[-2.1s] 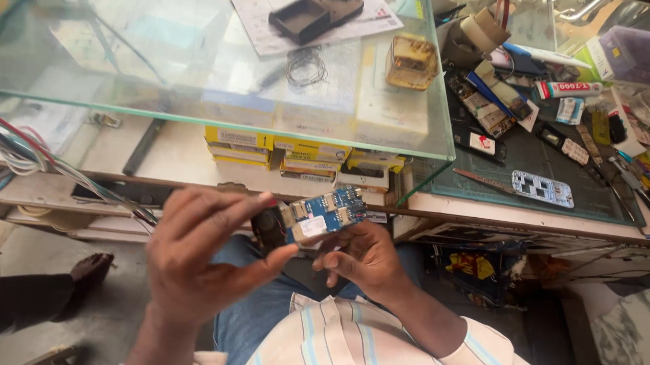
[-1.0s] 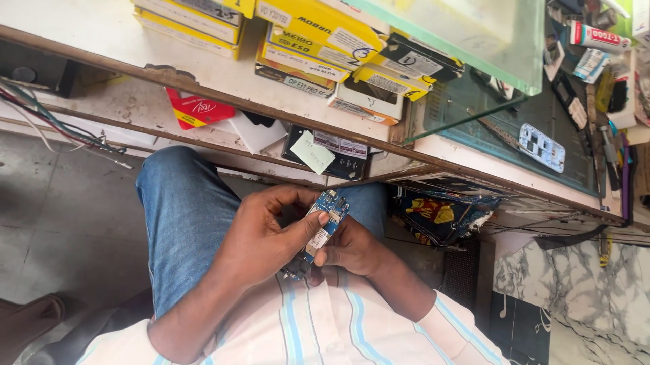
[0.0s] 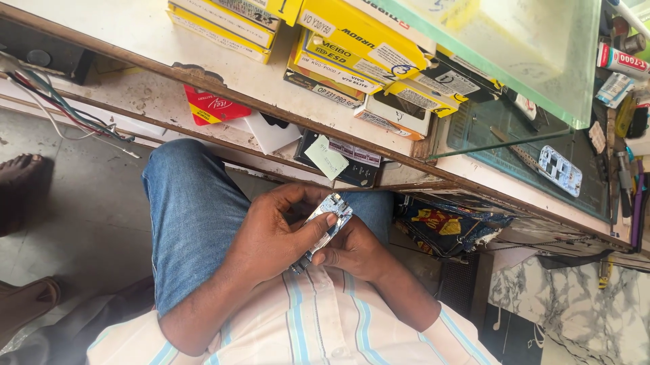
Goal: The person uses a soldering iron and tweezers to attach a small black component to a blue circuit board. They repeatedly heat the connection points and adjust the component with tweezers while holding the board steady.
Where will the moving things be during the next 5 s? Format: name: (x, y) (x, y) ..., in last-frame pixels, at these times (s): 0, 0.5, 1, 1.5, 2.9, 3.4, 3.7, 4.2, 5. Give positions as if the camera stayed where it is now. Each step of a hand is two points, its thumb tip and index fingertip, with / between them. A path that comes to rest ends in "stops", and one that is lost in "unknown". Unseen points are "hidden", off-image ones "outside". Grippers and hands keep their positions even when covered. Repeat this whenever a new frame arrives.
blue circuit board: (321, 232) (323, 220) (322, 222) (322, 222) (428, 138) outside outside outside hidden
metal tweezers: (516, 150) (516, 150) (516, 150) (516, 150) (516, 150) (516, 150) (516, 150) (513, 174) (216, 173)
left hand: (330, 219)/(329, 200) (332, 229)/(329, 217) (330, 231)/(328, 222) (329, 229)/(325, 219) (424, 185)/(468, 78) outside outside outside unknown
right hand: (318, 258)/(308, 225) (313, 249)/(309, 209) (308, 249)/(302, 212) (310, 246)/(305, 214) (347, 254)/(339, 205) (559, 202)/(578, 179) (556, 189)/(568, 161) (538, 197)/(541, 183) unknown

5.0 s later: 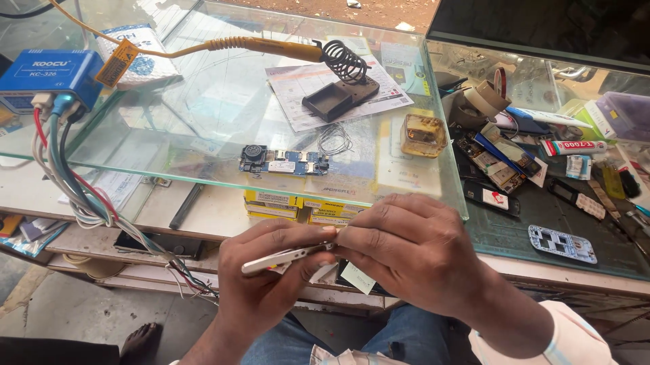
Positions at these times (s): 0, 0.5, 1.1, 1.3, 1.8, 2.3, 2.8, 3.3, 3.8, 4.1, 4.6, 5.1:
metal tweezers: (286, 258) (244, 144) (288, 126) (290, 128) (287, 125) (288, 125) (289, 123) (290, 121) (290, 124) (292, 131) (296, 142) (298, 143)
left hand: (336, 259)/(334, 224) (271, 165)/(274, 158) (300, 147)/(307, 142) (302, 147)/(307, 142) (299, 146)/(305, 139) (301, 148)/(309, 141) (299, 145)/(308, 139) (302, 142)/(306, 138) (301, 144)/(306, 138) (300, 149)/(307, 141) (305, 156)/(308, 145) (303, 155)/(308, 145)
right hand: (339, 250)/(343, 234) (374, 167)/(379, 169) (373, 166)/(381, 171) (374, 166)/(383, 171) (376, 166)/(385, 172) (374, 168)/(381, 172) (371, 171)/(379, 173) (371, 170)/(379, 173) (371, 171)/(378, 174) (369, 171)/(377, 173) (363, 163)/(365, 160) (291, 54)/(293, 12)

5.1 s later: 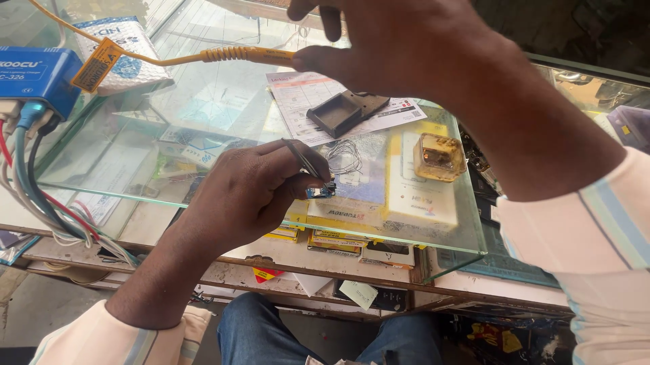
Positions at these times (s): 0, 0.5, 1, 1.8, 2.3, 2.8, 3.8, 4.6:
yellow soldering iron: (286, 59) (286, 59) (286, 59) (286, 59) (286, 59) (286, 59) (436, 13) (481, 90)
right hand: (300, 66)/(305, 17) (338, 53)/(339, 45) (344, 54)/(356, 62) (344, 61)/(355, 67) (338, 70)/(351, 75) (346, 51)/(359, 56) (470, 12)/(497, 26) (478, 84)/(480, 87)

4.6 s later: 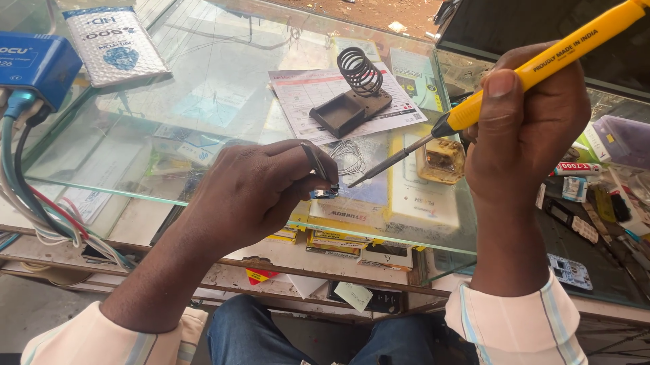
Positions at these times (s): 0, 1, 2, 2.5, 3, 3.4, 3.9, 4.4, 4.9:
metal tweezers: (316, 163) (321, 185) (323, 192) stops
yellow soldering iron: (503, 89) (492, 98) (483, 100) (480, 99) (480, 99) (480, 100) (486, 98) stops
left hand: (318, 182)/(321, 172) (322, 192)/(331, 183) (323, 191)/(330, 186) (323, 190)/(331, 184) (322, 192)/(331, 184) (321, 191)/(330, 185) (320, 191)/(330, 186) (316, 194)/(329, 185) (315, 195)/(330, 187)
right hand: (498, 83)/(494, 87) (470, 100)/(472, 98) (461, 103)/(466, 97) (458, 104)/(464, 97) (459, 102)/(463, 100) (459, 101)/(463, 101) (466, 101)/(469, 99) stops

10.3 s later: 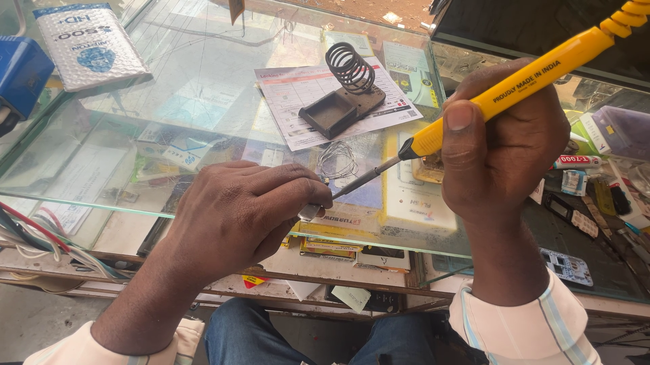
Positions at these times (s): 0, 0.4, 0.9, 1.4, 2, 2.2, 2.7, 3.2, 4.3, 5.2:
metal tweezers: (310, 212) (311, 212) (310, 214) (311, 214) (310, 215) (308, 215) (308, 218) (308, 234) stops
yellow soldering iron: (483, 105) (482, 106) (482, 107) (484, 106) (480, 106) (482, 106) (506, 110) (507, 128) (496, 128) (484, 124)
left hand: (303, 208)/(319, 193) (303, 210)/(321, 192) (303, 212)/(319, 193) (304, 212)/(319, 194) (303, 212)/(319, 193) (302, 212)/(319, 194) (302, 212)/(322, 196) (305, 220)/(331, 198) (310, 218)/(329, 199) (314, 214)/(330, 201)
right hand: (458, 110)/(463, 104) (458, 110)/(462, 106) (460, 112)/(461, 106) (459, 111)/(463, 105) (457, 111)/(459, 108) (459, 111)/(463, 106) (486, 109)/(487, 102) (513, 107)/(506, 109) (470, 124)/(471, 120) (456, 124)/(462, 117)

